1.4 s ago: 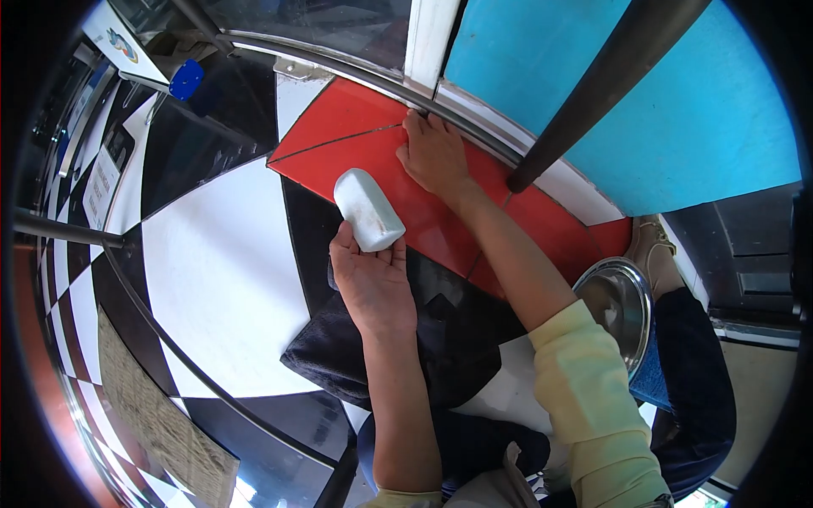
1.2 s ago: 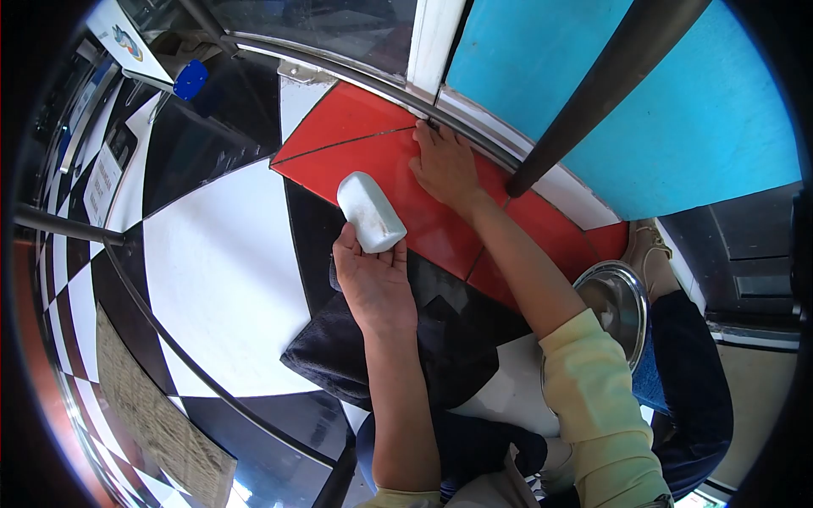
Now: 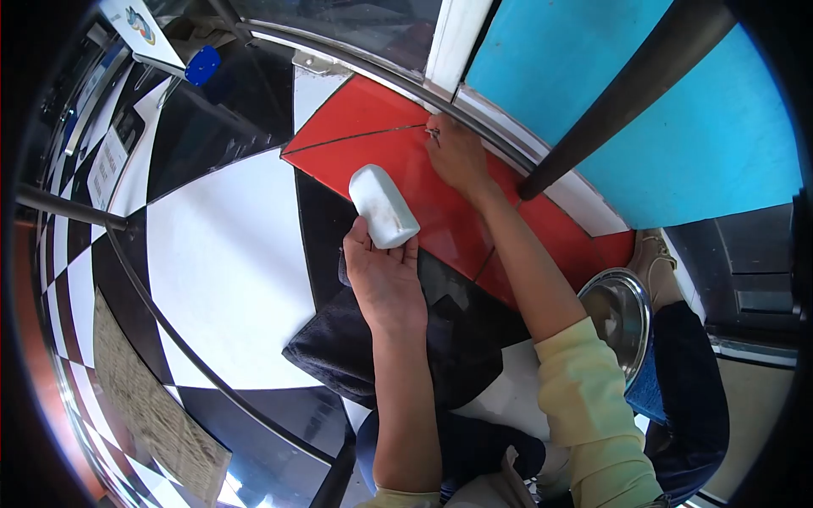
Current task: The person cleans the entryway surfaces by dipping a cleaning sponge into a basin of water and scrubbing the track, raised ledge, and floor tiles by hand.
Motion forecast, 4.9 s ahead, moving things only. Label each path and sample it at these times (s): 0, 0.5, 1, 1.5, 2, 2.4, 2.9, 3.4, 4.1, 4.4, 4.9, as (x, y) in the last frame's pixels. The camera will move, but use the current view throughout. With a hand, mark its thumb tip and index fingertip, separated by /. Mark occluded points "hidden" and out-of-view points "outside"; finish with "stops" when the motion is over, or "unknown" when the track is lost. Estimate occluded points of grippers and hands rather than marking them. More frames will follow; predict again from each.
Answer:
small white sponge piece: (432, 133) (432, 134) (433, 135) (433, 136) (431, 133) hidden hidden hidden (623, 335) (619, 331) (611, 324)
left hand: (353, 223)/(372, 211) (351, 222)/(370, 211) (352, 223)/(370, 211) (351, 223)/(371, 210) (354, 223)/(373, 209) (350, 222)/(367, 210) (370, 215)/(385, 207) (376, 216)/(382, 205) (369, 215)/(383, 207) stops
right hand: (433, 135)/(435, 121) (426, 127)/(430, 117) (435, 131)/(436, 118) (442, 140)/(442, 130) (433, 131)/(431, 119) (456, 166)/(445, 163) (613, 338)/(614, 331) (602, 338)/(610, 322) (623, 332)/(619, 320) (618, 331)/(613, 327) (620, 329)/(611, 310)

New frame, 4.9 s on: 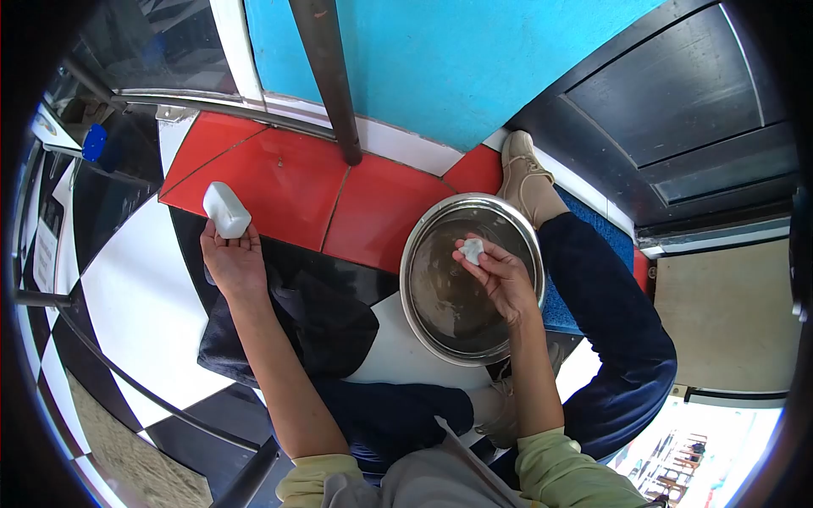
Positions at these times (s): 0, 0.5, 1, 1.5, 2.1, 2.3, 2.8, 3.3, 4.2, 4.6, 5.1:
large white sponge block: (226, 210) (226, 209) (226, 210) (225, 210) (225, 210) (225, 210) (218, 213) (210, 213) (216, 212) (203, 221) (202, 220)
small white sponge piece: (471, 250) (483, 243) (497, 235) (487, 237) (475, 239) (471, 243) (283, 172) (250, 129) (221, 120) (203, 116) (195, 116)
left hand: (205, 224)/(220, 214) (207, 222)/(222, 214) (205, 223)/(221, 214) (204, 224)/(219, 214) (205, 223)/(219, 215) (205, 225)/(217, 214) (198, 227)/(214, 216) (192, 233)/(206, 218) (197, 233)/(212, 216) (184, 241)/(201, 223) (184, 240)/(201, 221)
right hand: (482, 252)/(469, 237) (470, 249)/(465, 250) (499, 235)/(491, 221) (458, 259)/(453, 258) (484, 242)/(470, 219) (472, 242)/(470, 230) (286, 175)/(279, 164) (254, 145)/(248, 128) (222, 146)/(222, 120) (202, 140)/(207, 122) (194, 136)/(200, 116)

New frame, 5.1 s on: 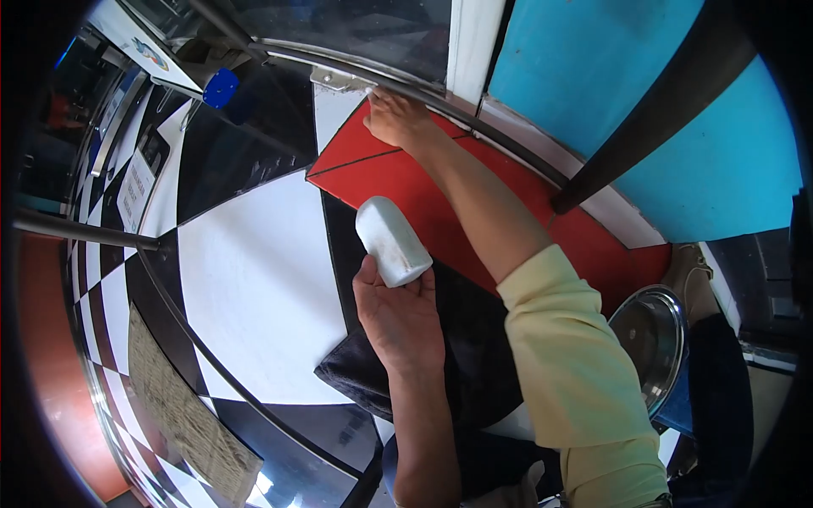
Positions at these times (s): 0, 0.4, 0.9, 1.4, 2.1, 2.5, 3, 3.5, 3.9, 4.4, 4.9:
large white sponge block: (393, 243) (402, 241) (405, 243) (394, 243) (393, 244) (391, 243) (397, 242) (395, 244) (343, 267) (351, 261) (361, 258)
small white sponge piece: (371, 93) (375, 91) (373, 95) (370, 91) (388, 97) (370, 90) (380, 94) (379, 115) (390, 111) (405, 107) (371, 141)
left hand: (363, 263)/(387, 240) (370, 267)/(392, 242) (373, 266)/(395, 241) (362, 265)/(386, 241) (360, 268)/(383, 245) (360, 265)/(383, 241) (366, 264)/(389, 240) (361, 269)/(385, 243) (320, 294)/(338, 266) (327, 287)/(348, 259) (337, 281)/(356, 254)
right hand: (368, 116)/(376, 94) (369, 115)/(376, 95) (375, 118)/(377, 98) (374, 108)/(367, 85) (390, 130)/(393, 105) (366, 115)/(371, 105) (372, 126)/(380, 101) (384, 142)/(381, 114) (352, 160)/(350, 142) (409, 137)/(404, 108) (388, 170)/(376, 143)

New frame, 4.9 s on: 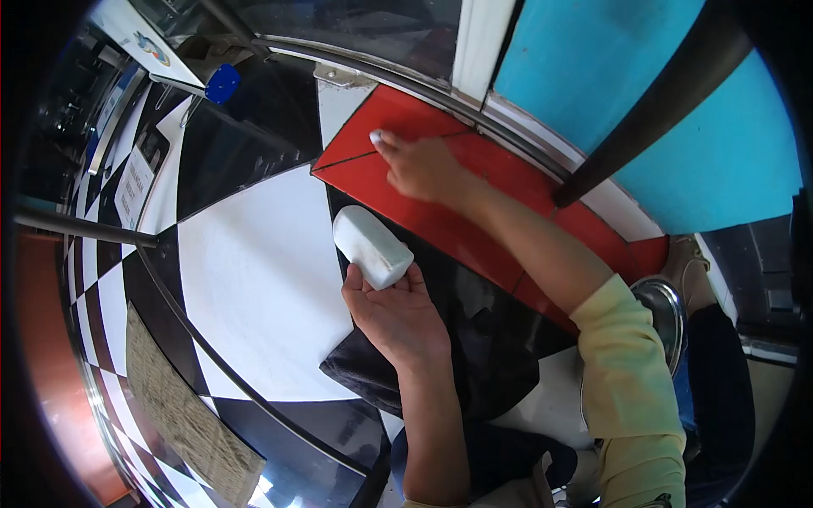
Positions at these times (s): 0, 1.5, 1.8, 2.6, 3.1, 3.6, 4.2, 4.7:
small white sponge piece: (377, 136) (420, 105) (382, 87) (458, 123) (439, 115) (413, 137) (445, 136) (463, 128)
right hand: (394, 164)/(382, 137) (417, 138)/(428, 116) (368, 121)/(381, 109) (463, 152)/(459, 155) (441, 140)/(438, 115) (423, 172)/(413, 146) (444, 176)/(446, 141) (463, 159)/(463, 128)

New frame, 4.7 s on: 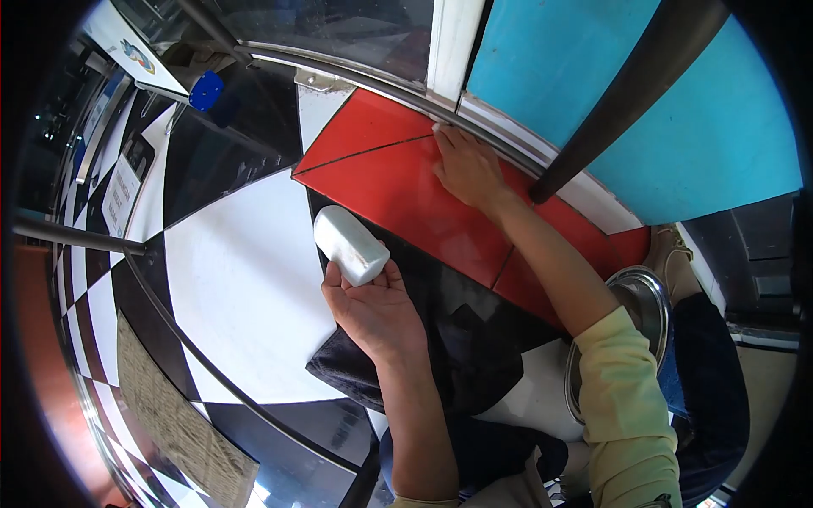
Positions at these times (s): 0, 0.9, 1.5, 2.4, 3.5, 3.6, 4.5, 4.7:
large white sponge block: (351, 245) (355, 244) (356, 242) (353, 244) (354, 245) (354, 245) (407, 265) (436, 295)
small white sponge piece: (438, 128) (454, 150) (382, 109) (352, 92) (428, 133) (432, 139) hidden hidden
left hand: (328, 268)/(346, 244) (332, 264)/(350, 243) (334, 264)/(352, 240) (330, 268)/(347, 243) (332, 265)/(347, 247) (331, 266)/(345, 247) (386, 279)/(394, 262) (418, 313)/(420, 286)
right hand: (439, 159)/(439, 129) (463, 167)/(456, 155) (382, 134)/(382, 108) (350, 117)/(356, 94) (432, 151)/(429, 145) (440, 155)/(436, 151) (607, 347)/(607, 331) (604, 337)/(605, 323)

